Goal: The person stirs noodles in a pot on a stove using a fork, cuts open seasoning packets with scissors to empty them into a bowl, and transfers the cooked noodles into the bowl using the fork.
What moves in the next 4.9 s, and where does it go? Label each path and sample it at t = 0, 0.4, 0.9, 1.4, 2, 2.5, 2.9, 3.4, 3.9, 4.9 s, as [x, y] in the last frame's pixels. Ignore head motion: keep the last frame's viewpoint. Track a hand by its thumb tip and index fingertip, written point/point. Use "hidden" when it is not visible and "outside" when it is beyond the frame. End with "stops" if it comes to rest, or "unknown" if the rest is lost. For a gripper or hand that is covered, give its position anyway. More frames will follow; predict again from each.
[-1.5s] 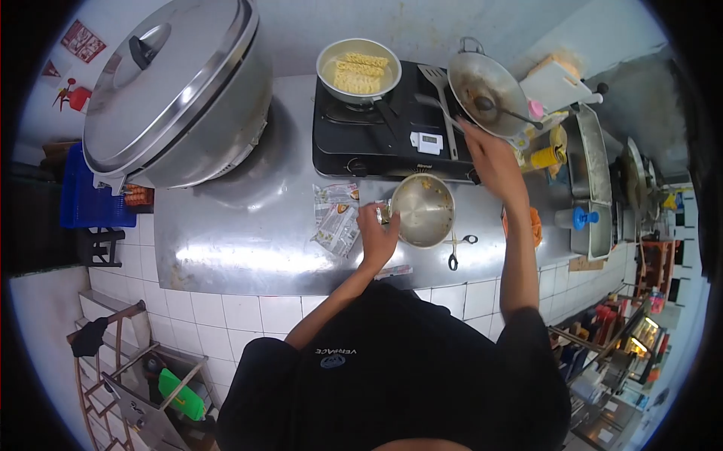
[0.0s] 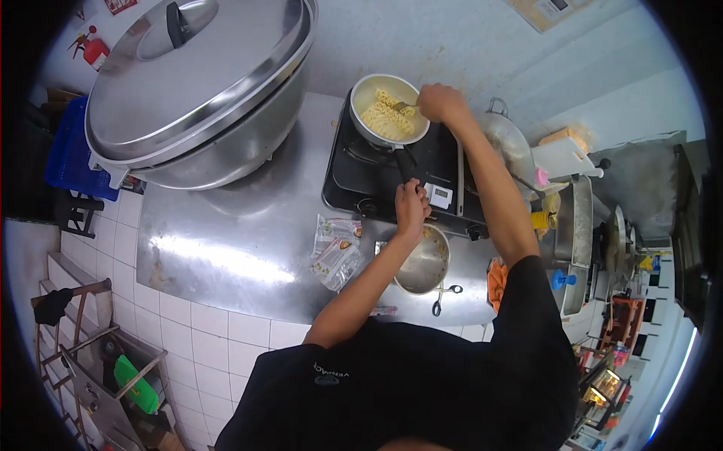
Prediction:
metal fork: [410, 106] [413, 93] [397, 98] [403, 114] [409, 117] [423, 116] [425, 118] [426, 121] [423, 125] [405, 100]
instant noodles: [386, 116] [387, 114] [383, 119] [392, 120] [399, 104] [388, 102] [385, 107] [386, 109] [385, 110] [393, 99]
right hand: [429, 104]/[429, 102] [429, 95]/[430, 93] [416, 103]/[407, 101] [428, 114]/[414, 111] [430, 122]/[429, 120] [443, 109]/[440, 106] [443, 111]/[439, 110] [446, 114]/[445, 117] [444, 117]/[442, 120] [438, 102]/[431, 105]

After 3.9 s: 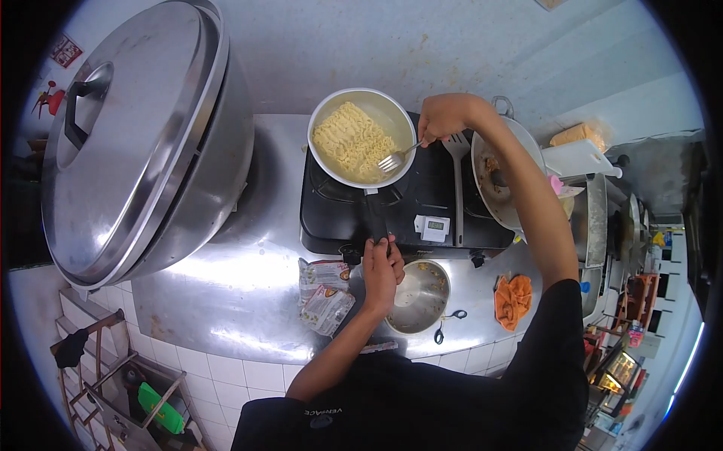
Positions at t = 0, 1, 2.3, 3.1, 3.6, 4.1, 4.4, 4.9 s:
metal fork: [404, 152] [360, 154] [380, 149] [378, 155] [378, 145] [389, 169] [379, 156] [383, 144]
small saucepan with black handle: [361, 139] [358, 142] [349, 152] [348, 158] stops
instant noodles: [354, 140] [342, 157] [338, 137] [350, 147] [357, 146] [348, 153] [357, 142] [355, 147]
right hand: [432, 141]/[429, 142] [409, 155]/[402, 156] [404, 153]/[404, 149] [398, 155]/[405, 155] [394, 137]/[394, 138] [418, 173]/[407, 161] [394, 157]/[395, 151] [401, 150]/[403, 143]

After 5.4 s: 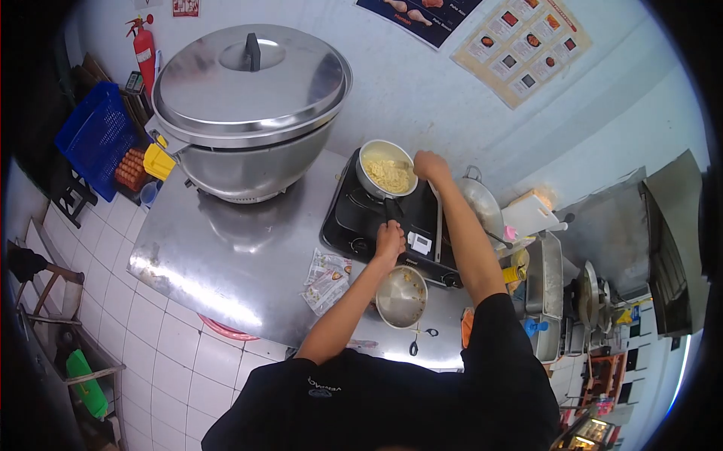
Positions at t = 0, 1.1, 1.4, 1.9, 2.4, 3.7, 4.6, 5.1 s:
metal fork: [409, 167] [402, 164] [400, 168] [405, 167] [405, 166] [395, 158] [405, 182] [399, 163]
right hand: [419, 168]/[420, 164] [412, 164]/[413, 162] [412, 166]/[412, 164] [418, 169]/[418, 166] [419, 166]/[419, 164] [407, 163]/[407, 161] [423, 181]/[420, 180] [409, 170]/[405, 167]

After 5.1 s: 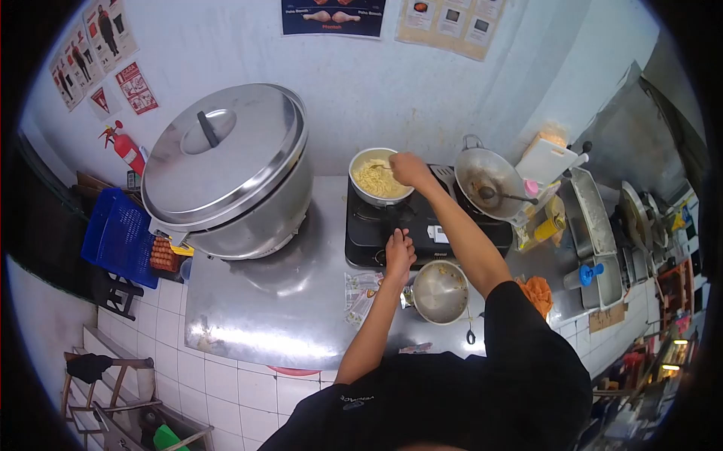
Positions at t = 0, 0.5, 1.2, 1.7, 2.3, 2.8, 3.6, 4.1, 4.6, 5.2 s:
metal fork: [386, 167] [397, 176] [396, 168] [396, 162] [386, 164] hidden hidden [413, 213] [466, 303] [474, 315]
left hand: [399, 229]/[409, 231] [396, 228]/[407, 231] [396, 230]/[407, 232] [398, 228]/[408, 231] [399, 228]/[410, 230] [397, 229]/[408, 232] [399, 239]/[411, 237] [401, 241]/[412, 240] [367, 305]/[374, 307] [396, 263]/[399, 265]
right hand: [398, 170]/[395, 168] [402, 175]/[403, 170] [409, 177]/[408, 173] [400, 164]/[401, 159] [390, 169]/[391, 164] [387, 177]/[387, 174] [416, 181]/[414, 177] [433, 212]/[432, 206] [462, 308]/[460, 303] [454, 323]/[454, 315]

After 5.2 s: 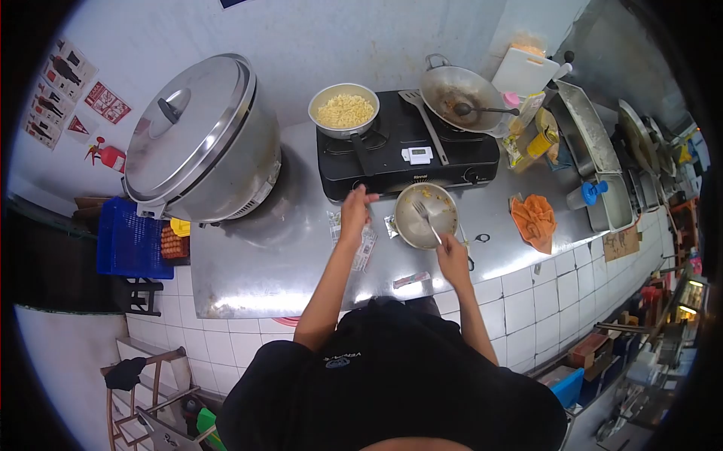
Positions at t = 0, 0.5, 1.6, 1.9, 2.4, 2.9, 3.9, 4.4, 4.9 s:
metal fork: [430, 224] [353, 109] [493, 231] [507, 243] stops
steel bowl: [426, 215] [426, 215] [434, 219] [458, 212] [474, 219] stops
black-handled scissors: [471, 245] [471, 245] [471, 245] [471, 245] [473, 264] [467, 266] [499, 253] [489, 253] [491, 248]
silver foil seasoning packet: [391, 225] [391, 225] [391, 225] [391, 225] [407, 224] [409, 228] [456, 217] [472, 220] [468, 221]
left hand: [364, 188]/[370, 191] [366, 157]/[375, 166] [406, 217]/[402, 217] [432, 220]/[427, 219] [431, 224]/[421, 216] [417, 230]/[410, 229] [465, 215]/[460, 214] [478, 217]/[472, 213] [473, 215]/[463, 216]
right hand: [440, 246]/[439, 238] [363, 111]/[366, 110] [493, 246]/[495, 245] [478, 256]/[488, 240] [479, 275]/[481, 260] [478, 280]/[475, 271] [493, 255]/[493, 247] [482, 261]/[479, 259] [483, 250]/[481, 256]

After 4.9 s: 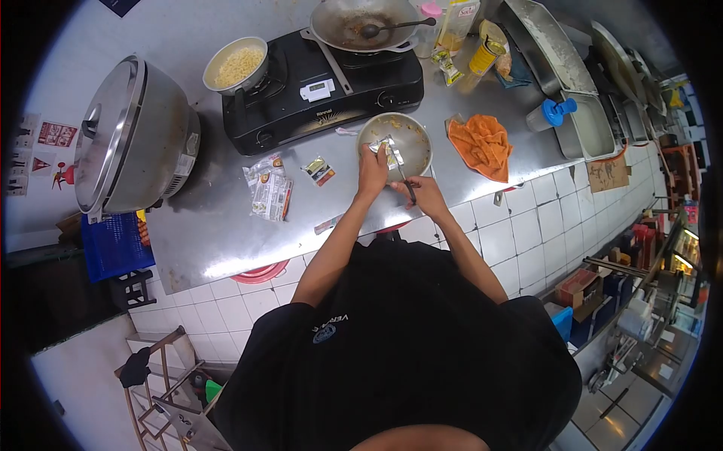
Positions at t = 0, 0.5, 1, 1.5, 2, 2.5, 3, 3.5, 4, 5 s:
black-handled scissors: [406, 180] [406, 172] [407, 166] [413, 168] [409, 160] [406, 165] [410, 166] [420, 171] [434, 181] [408, 190]
silver foil seasoning packet: [387, 151] [385, 152] [386, 150] [389, 148] [384, 142] [389, 144] [392, 141] [396, 139] [391, 139] [329, 151]
left hand: [383, 145]/[374, 146] [389, 145]/[380, 154] [390, 144]/[387, 156] [392, 146]/[388, 156] [387, 148]/[383, 143] [385, 145]/[387, 135] [392, 144]/[391, 140] [399, 142]/[396, 141] [398, 141]/[395, 142] [315, 173]/[304, 165]
right hand: [394, 184]/[399, 190] [397, 176]/[404, 186] [397, 170]/[404, 180] [399, 175]/[419, 144] [404, 178]/[410, 152] [410, 181]/[407, 166] [410, 180]/[412, 166] [415, 188]/[428, 165] [423, 192]/[443, 175] [402, 195]/[417, 175]

